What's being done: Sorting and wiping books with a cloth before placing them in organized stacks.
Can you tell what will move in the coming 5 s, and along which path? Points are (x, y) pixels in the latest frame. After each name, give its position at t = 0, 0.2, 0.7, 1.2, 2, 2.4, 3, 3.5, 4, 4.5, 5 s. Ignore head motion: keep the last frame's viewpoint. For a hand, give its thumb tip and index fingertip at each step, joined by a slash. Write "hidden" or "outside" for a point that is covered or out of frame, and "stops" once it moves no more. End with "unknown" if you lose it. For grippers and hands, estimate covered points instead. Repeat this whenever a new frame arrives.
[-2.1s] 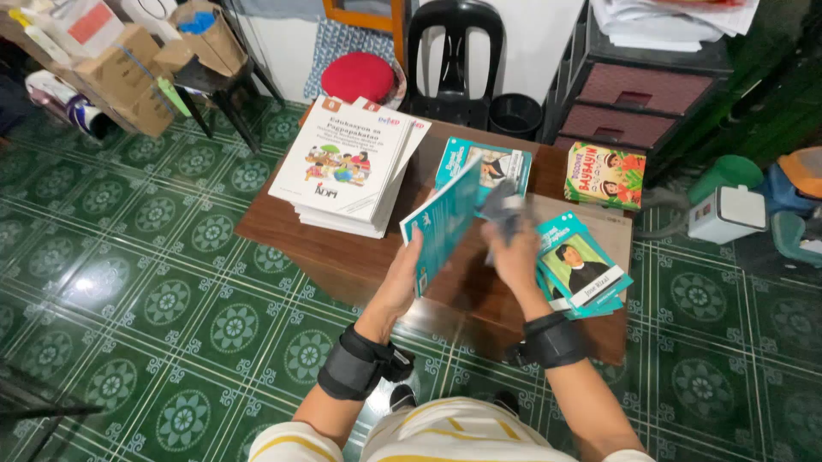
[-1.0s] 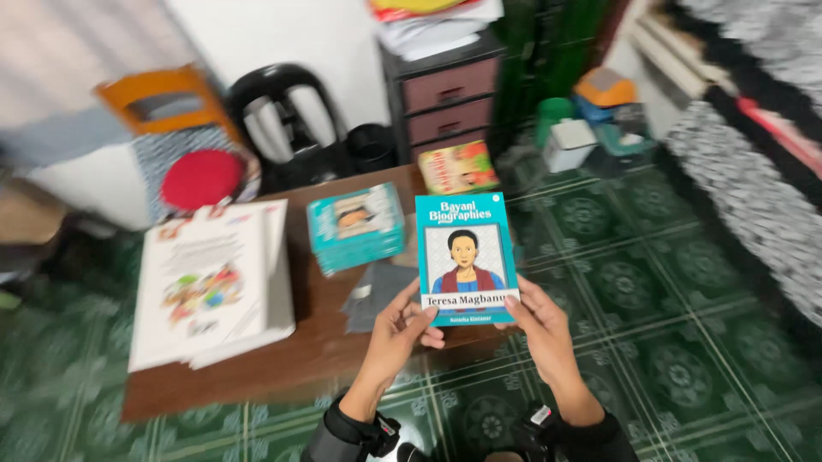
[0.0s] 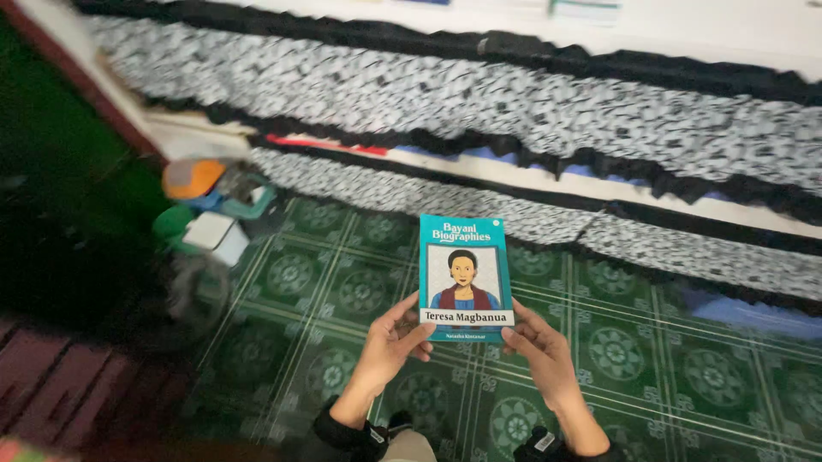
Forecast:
teal Teresa Magbanua book: (465, 277) (511, 228) (571, 69) outside outside outside outside stops
left hand: (428, 327)/(421, 292) (479, 284)/(468, 238) (528, 116)/(533, 90) (570, 14)/outside (557, 11)/outside (557, 6)/outside (491, 71)/(484, 66) (327, 234)/(312, 231) outside outside outside
right hand: (509, 331)/(512, 302) (544, 289)/(549, 263) (589, 148)/(597, 132) (632, 36)/(629, 29) (608, 8)/outside (608, 6)/outside (525, 46)/(531, 38) (333, 222)/(318, 209) outside outside outside

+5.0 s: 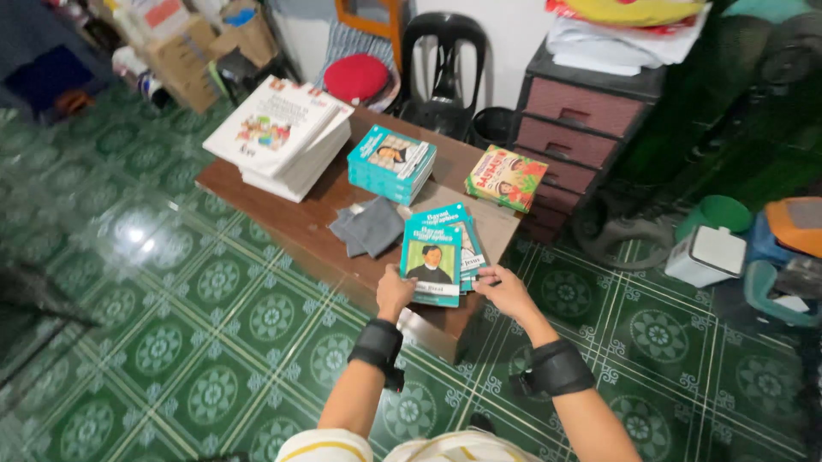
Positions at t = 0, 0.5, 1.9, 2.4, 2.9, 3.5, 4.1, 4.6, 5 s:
teal Jose Rizal book: (432, 261) (509, 278) hidden hidden hidden hidden hidden hidden hidden
left hand: (415, 278)/(396, 266) (475, 294)/(470, 274) unknown
right hand: (476, 284)/(480, 272) (555, 325)/(552, 308) unknown

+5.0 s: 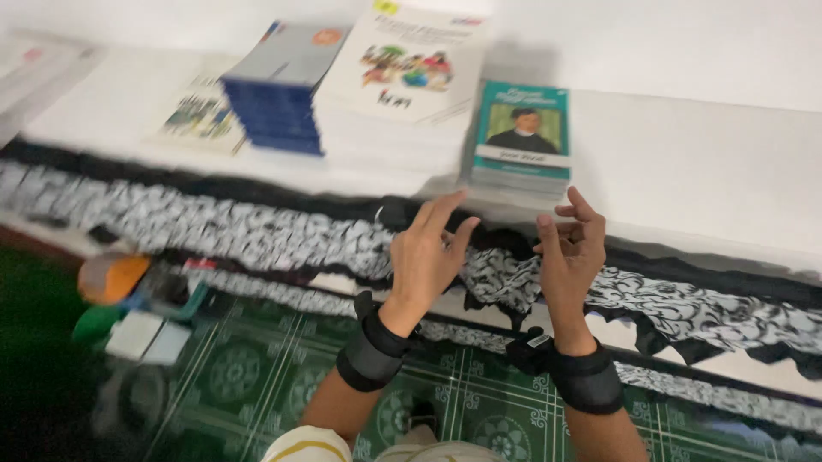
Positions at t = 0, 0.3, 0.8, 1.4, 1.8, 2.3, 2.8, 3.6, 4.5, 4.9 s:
teal Gregoria de Jesus book: hidden hidden hidden outside outside outside outside (400, 356) (519, 121) (517, 105)
left hand: (471, 225)/(463, 195) (378, 342)/(363, 315) outside outside outside outside outside (390, 424)/(364, 369) (482, 165)/(480, 141) (475, 179)/(465, 146)
right hand: (542, 218)/(568, 191) (410, 298)/(414, 271) outside outside outside outside outside (468, 387)/(465, 360) (554, 174)/(563, 176) (550, 165)/(568, 152)

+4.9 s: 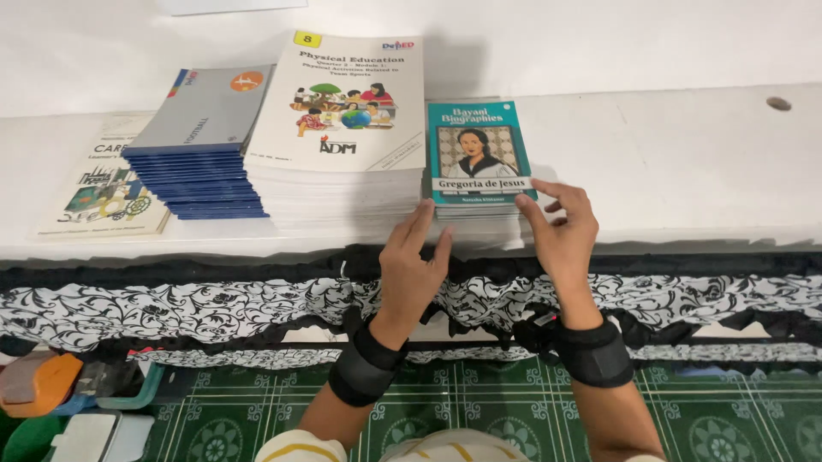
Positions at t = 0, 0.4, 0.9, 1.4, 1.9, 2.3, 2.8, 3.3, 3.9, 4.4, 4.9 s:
left hand: (448, 233)/(431, 201) (448, 211)/(434, 185) (446, 198)/(427, 173) (443, 191)/(430, 172) (445, 194)/(431, 171) (446, 194)/(429, 166) (444, 234)/(425, 202) (362, 438)/(317, 417) outside outside outside
right hand: (520, 201)/(536, 185) (510, 220)/(553, 180) (508, 218)/(544, 176) (507, 221)/(539, 186) (513, 218)/(539, 186) (511, 216)/(547, 178) (528, 220)/(579, 173) (398, 382)/(403, 320) outside outside outside

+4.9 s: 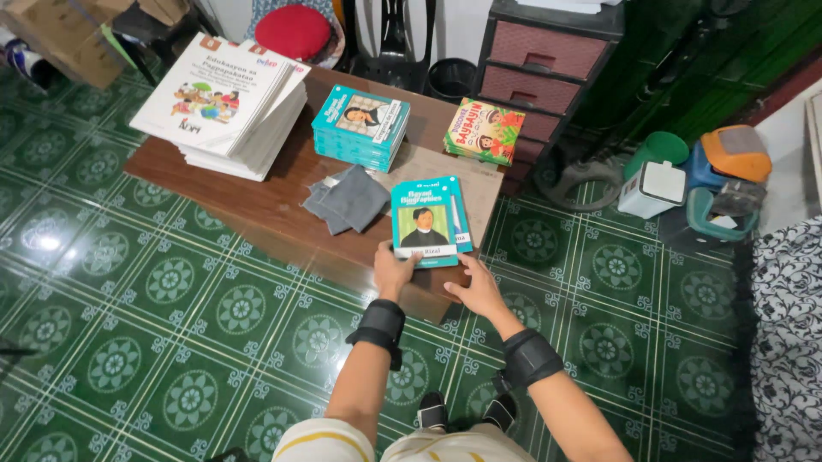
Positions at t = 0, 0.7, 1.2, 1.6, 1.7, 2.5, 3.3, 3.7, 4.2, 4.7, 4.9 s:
teal Jose Rizal book: (424, 226) (474, 236) (757, 340) outside outside hidden hidden hidden hidden hidden hidden
left hand: (420, 254)/(391, 242) (447, 257)/(443, 242) (668, 340)/(662, 311) outside outside unknown
right hand: (445, 285)/(461, 251) (506, 270)/(503, 258) (733, 394)/(739, 369) outside outside unknown

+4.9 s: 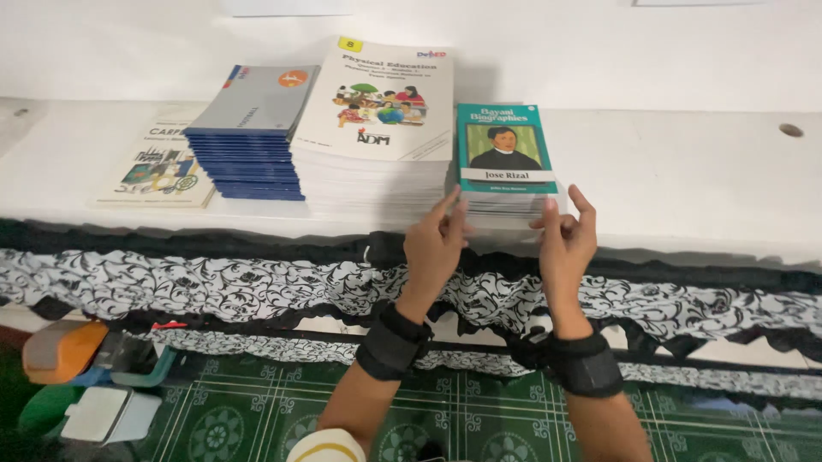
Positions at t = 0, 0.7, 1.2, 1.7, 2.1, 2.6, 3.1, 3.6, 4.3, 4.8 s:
teal Teresa Magbanua book: outside outside outside outside outside outside outside outside outside (377, 393)
left hand: (464, 209)/(459, 188) (348, 402)/(325, 384) outside unknown
right hand: (547, 203)/(567, 188) (374, 365)/(373, 343) outside outside outside outside outside outside outside (448, 453)/(442, 406)

